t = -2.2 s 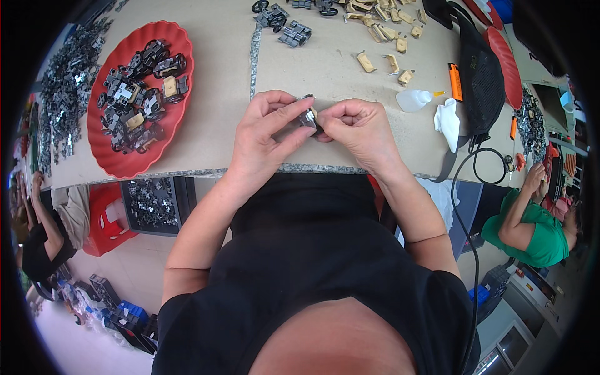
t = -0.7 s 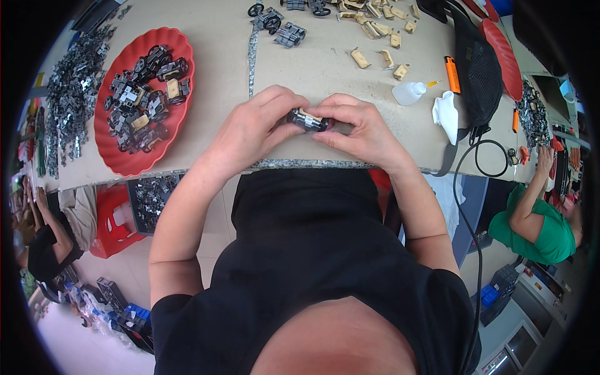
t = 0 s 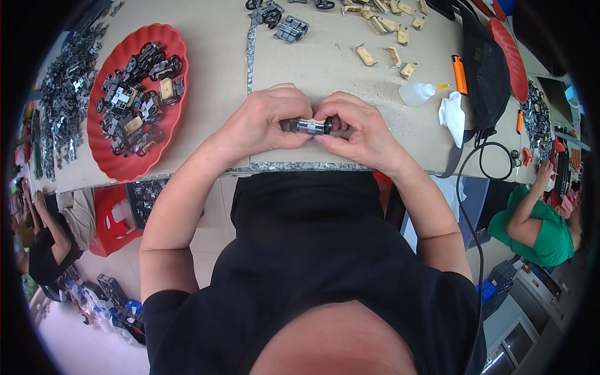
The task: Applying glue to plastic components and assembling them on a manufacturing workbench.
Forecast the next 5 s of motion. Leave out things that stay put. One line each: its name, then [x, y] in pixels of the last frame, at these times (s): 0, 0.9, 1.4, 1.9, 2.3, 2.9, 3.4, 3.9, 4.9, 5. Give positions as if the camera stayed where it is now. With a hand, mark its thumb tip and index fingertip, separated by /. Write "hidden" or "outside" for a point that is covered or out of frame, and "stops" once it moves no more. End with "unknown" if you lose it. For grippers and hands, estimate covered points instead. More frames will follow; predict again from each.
grey toy car chassis with gold seat: [310, 126] [312, 126] [316, 110] [311, 105] [311, 107] [311, 104] [310, 104] [316, 121] [183, 88] [133, 103]
left hand: [303, 133]/[306, 120] [301, 131]/[306, 120] [293, 121]/[297, 116] [307, 117]/[305, 87] [308, 116]/[306, 89] [309, 114]/[302, 87] [303, 111]/[300, 84] [309, 120]/[311, 107] [193, 104]/[172, 90] [138, 114]/[118, 104]
right hand: [322, 138]/[320, 120] [319, 138]/[320, 118] [320, 119]/[312, 93] [317, 115]/[314, 88] [316, 116]/[315, 90] [313, 112]/[314, 89] [312, 117]/[316, 86] [321, 140]/[319, 114] [334, 133]/[330, 95] [340, 134]/[337, 105]

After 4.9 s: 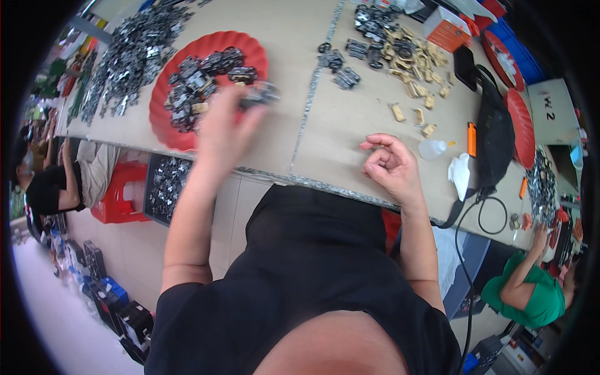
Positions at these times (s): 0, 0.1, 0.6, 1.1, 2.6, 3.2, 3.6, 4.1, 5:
grey toy car chassis with gold seat: [258, 96] [212, 90] [203, 88] stops
glue bottle with yellow nozzle: [433, 148] [433, 148] [433, 148] [431, 142] [397, 140] stops
gold plastic seat piece: [397, 112] [397, 112] [383, 112] [368, 112] [356, 127] stops
left hand: [260, 112]/[248, 93] [212, 100]/[199, 84] [398, 126]/[409, 114] [363, 110]/[368, 104] [349, 129]/[355, 116] unknown
right hand: [362, 168]/[365, 138] [366, 170]/[369, 146] [436, 159]/[460, 157] [433, 147]/[431, 133] [391, 141]/[399, 132] [387, 145]/[397, 137] stops

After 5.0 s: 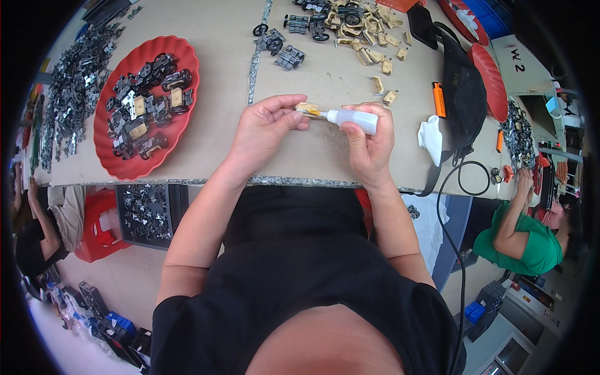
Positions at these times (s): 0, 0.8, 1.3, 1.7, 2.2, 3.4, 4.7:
glue bottle with yellow nozzle: [353, 119] [357, 122] [357, 118] [374, 113] [397, 112] stops
gold plastic seat piece: [307, 110] hidden hidden [304, 108] [308, 109] [357, 127] [324, 130]
grey toy car chassis with black wheels: [290, 57] [290, 57] [290, 57] [290, 57] [290, 57] [294, 54] [313, 127]
right hand: [343, 122]/[356, 110] [344, 126]/[360, 112] [344, 121]/[359, 109] [366, 114]/[375, 102] [390, 115]/[408, 104] [374, 129]/[350, 116] [334, 135]/[327, 116]

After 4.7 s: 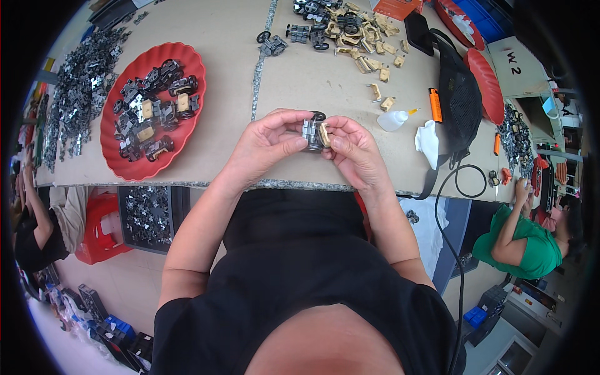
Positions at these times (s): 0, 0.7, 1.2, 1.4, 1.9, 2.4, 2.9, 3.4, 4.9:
gold plastic seat piece: [324, 135] [312, 133] [309, 133] [309, 132] [307, 130] [303, 131] [307, 136] [299, 145] hidden
grey toy car chassis with black wheels: [313, 132] [302, 132] [301, 131] [302, 129] [300, 128] [298, 130] [303, 135] [297, 148] hidden
left hand: [306, 143]/[312, 116] [302, 146]/[305, 120] [303, 147]/[305, 120] [304, 143]/[305, 117] [303, 142]/[303, 119] [301, 147]/[297, 127] [295, 150]/[295, 129] [290, 155]/[292, 139] [286, 154]/[296, 145]
right hand: [334, 140]/[326, 122] [320, 141]/[317, 118] [317, 137]/[314, 118] [320, 135]/[315, 116] [318, 131]/[312, 115] [309, 150]/[304, 127] [302, 154]/[305, 131] [307, 162]/[304, 142] [309, 144]/[302, 126]

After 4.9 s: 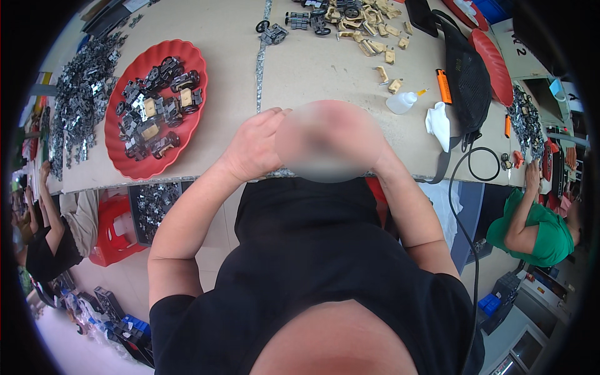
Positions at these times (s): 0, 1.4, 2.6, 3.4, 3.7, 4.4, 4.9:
glue bottle with yellow nozzle: [402, 101] [402, 101] [402, 101] [402, 101] [399, 101] [382, 95] [359, 103]
gold plastic seat piece: hidden [315, 122] [317, 129] hidden hidden [156, 104] [156, 104]
grey toy car chassis with black wheels: hidden [314, 117] [315, 134] hidden hidden [164, 107] [164, 107]
gold plastic seat piece: [382, 74] [382, 74] [382, 74] [382, 74] [382, 81] [303, 99] [305, 103]
left hand: [295, 142]/[304, 132] [312, 129]/[306, 107] [310, 146]/[310, 134] [312, 83]/[311, 67] [381, 87]/[387, 68] [303, 105]/[307, 91] [303, 108]/[306, 93]
right hand: [317, 131]/[309, 113] [318, 123]/[319, 103] [321, 149]/[320, 132] [405, 109]/[423, 100] [391, 109]/[408, 94] [385, 98]/[384, 85] [355, 106]/[360, 92]

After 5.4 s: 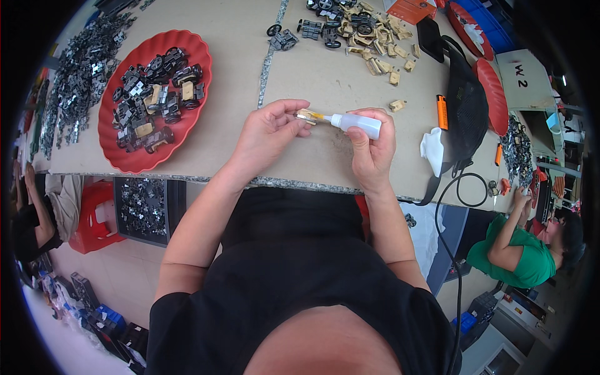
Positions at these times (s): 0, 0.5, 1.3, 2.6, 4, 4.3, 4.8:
glue bottle with yellow nozzle: [357, 124] [355, 124] [353, 127] [391, 108] [396, 118] stops
gold plastic seat piece: [307, 116] [307, 117] [307, 117] [304, 113] [364, 131] [359, 132] [333, 132]
grey toy car chassis with black wheels: [282, 38] [282, 38] [282, 38] [282, 38] [282, 38] [284, 37] [323, 133]
left hand: [303, 121]/[309, 105] [302, 121]/[309, 105] [302, 121]/[308, 106] [301, 119]/[304, 103] [310, 85]/[303, 60] [291, 50]/[276, 25] [321, 152]/[321, 111]
right hand: [349, 126]/[358, 115] [346, 128]/[356, 116] [337, 133]/[356, 118] [381, 114]/[391, 105] [377, 141]/[351, 121] [371, 139]/[356, 120] [339, 141]/[336, 119]

